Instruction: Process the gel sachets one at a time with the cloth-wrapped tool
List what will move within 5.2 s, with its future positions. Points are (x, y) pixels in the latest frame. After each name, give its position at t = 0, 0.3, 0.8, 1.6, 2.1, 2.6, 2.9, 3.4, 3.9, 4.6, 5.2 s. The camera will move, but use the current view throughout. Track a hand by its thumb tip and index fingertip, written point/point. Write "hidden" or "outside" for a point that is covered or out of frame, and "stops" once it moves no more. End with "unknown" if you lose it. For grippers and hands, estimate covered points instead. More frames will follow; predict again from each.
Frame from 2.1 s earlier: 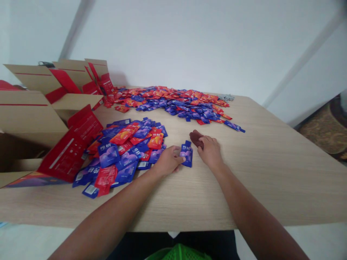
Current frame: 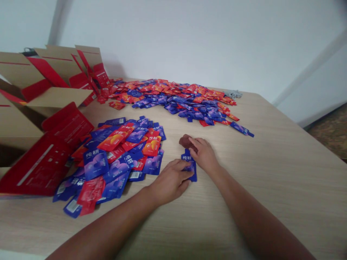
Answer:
purple gel sachet: (189, 165) (190, 166) (191, 172) (190, 166) (192, 173) (190, 166) (190, 166) (192, 173) (190, 166) stops
brown cloth-wrapped tool: (189, 144) (194, 146) (189, 155) (191, 145) (188, 155) (189, 147) (189, 147) (189, 155) (190, 148) stops
right hand: (191, 149)/(188, 139) (194, 150)/(191, 139) (191, 159)/(185, 150) (193, 149)/(190, 139) (190, 160)/(184, 153) (191, 151)/(187, 142) (191, 152)/(188, 142) (191, 159)/(186, 147) (191, 153)/(190, 143) stops

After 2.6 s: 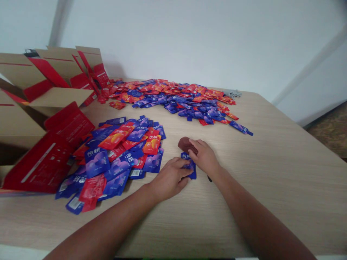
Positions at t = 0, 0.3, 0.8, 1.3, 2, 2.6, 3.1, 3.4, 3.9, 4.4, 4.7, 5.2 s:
purple gel sachet: (189, 164) (189, 164) (191, 171) (189, 164) (190, 166) (190, 165) (189, 166) (191, 171) (189, 165) (190, 165) (191, 172) (190, 167)
brown cloth-wrapped tool: (189, 146) (189, 146) (188, 153) (189, 147) (191, 148) (190, 147) (190, 148) (187, 154) (191, 146) (192, 148) (189, 155) (191, 152)
right hand: (190, 150)/(187, 140) (191, 150)/(187, 140) (190, 157)/(186, 145) (191, 152)/(189, 142) (191, 154)/(188, 141) (191, 152)/(188, 142) (191, 153)/(188, 140) (189, 158)/(183, 146) (192, 151)/(190, 141) (191, 152)/(189, 141) (191, 160)/(184, 150) (193, 156)/(190, 146)

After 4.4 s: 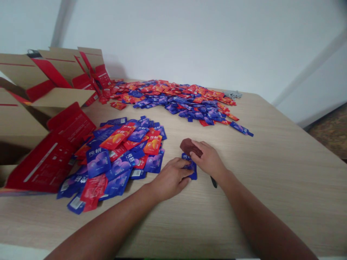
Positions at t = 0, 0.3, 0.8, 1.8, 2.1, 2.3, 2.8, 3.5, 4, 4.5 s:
purple gel sachet: (190, 165) (192, 173) (191, 167) (192, 173) (190, 166) (190, 166) (192, 173) (190, 165) (190, 165) (192, 170)
brown cloth-wrapped tool: (192, 149) (190, 155) (191, 152) (192, 157) (194, 152) (194, 152) (192, 157) (194, 150) (196, 151) (193, 154)
right hand: (192, 153)/(189, 142) (192, 160)/(185, 150) (193, 157)/(190, 146) (193, 162)/(187, 150) (195, 157)/(192, 145) (195, 157)/(192, 145) (194, 161)/(189, 148) (196, 155)/(194, 144) (195, 156)/(194, 144) (193, 160)/(190, 147)

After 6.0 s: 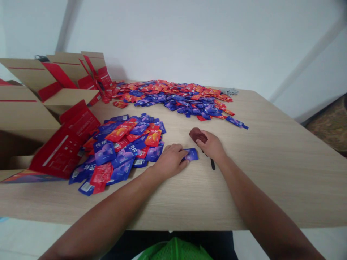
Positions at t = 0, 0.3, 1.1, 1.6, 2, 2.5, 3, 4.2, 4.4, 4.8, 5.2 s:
brown cloth-wrapped tool: (200, 137) (201, 137) (191, 140) (191, 138) (191, 142) (192, 140) (195, 139) (195, 139) (194, 136) (187, 145) (194, 139)
right hand: (198, 140)/(198, 131) (199, 140)/(199, 132) (192, 145)/(190, 135) (191, 143)/(189, 135) (191, 147)/(187, 135) (192, 145)/(190, 134) (196, 142)/(195, 131) (195, 142)/(194, 132) (193, 142)/(192, 129) (188, 150)/(182, 138) (193, 143)/(192, 133)

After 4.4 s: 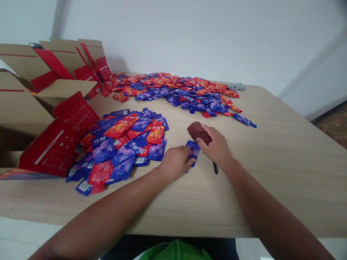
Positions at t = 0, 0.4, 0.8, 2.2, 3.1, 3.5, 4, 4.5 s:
purple gel sachet: (192, 152) (192, 160) (192, 152) (192, 152) (192, 153) (192, 153) (192, 160) (192, 153)
brown cloth-wrapped tool: (200, 134) (191, 144) (199, 137) (198, 137) (196, 138) (200, 137) (191, 144) (197, 138)
right hand: (199, 140)/(198, 126) (192, 148)/(187, 135) (198, 141)/(196, 130) (198, 141)/(197, 131) (196, 143)/(194, 131) (199, 140)/(199, 130) (192, 150)/(186, 136) (196, 143)/(195, 131)

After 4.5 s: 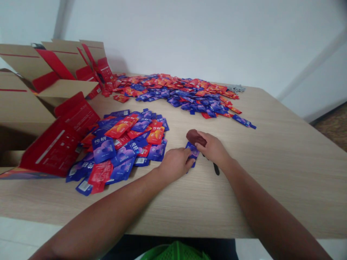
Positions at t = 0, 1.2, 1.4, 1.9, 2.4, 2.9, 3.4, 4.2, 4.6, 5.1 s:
purple gel sachet: (192, 153) (192, 153) (192, 153) (193, 160) (192, 153) (192, 157) (192, 160) (192, 153) (193, 156) (190, 141)
brown cloth-wrapped tool: (197, 139) (198, 138) (198, 138) (192, 145) (198, 139) (194, 141) (192, 143) (204, 135) stops
left hand: (193, 160)/(190, 159) (193, 160)/(189, 158) (193, 160)/(189, 158) (192, 160)/(189, 158) (193, 161)/(189, 158) (193, 160)/(189, 159) (193, 160)/(190, 158) (192, 159)/(187, 151) (190, 162)/(186, 155) (185, 148)/(188, 148)
right hand: (196, 144)/(195, 132) (197, 144)/(195, 132) (197, 143)/(197, 132) (194, 149)/(189, 135) (197, 144)/(196, 132) (194, 147)/(190, 132) (192, 149)/(187, 135) (202, 139)/(202, 129) (203, 139)/(204, 128) (204, 137)/(204, 128)

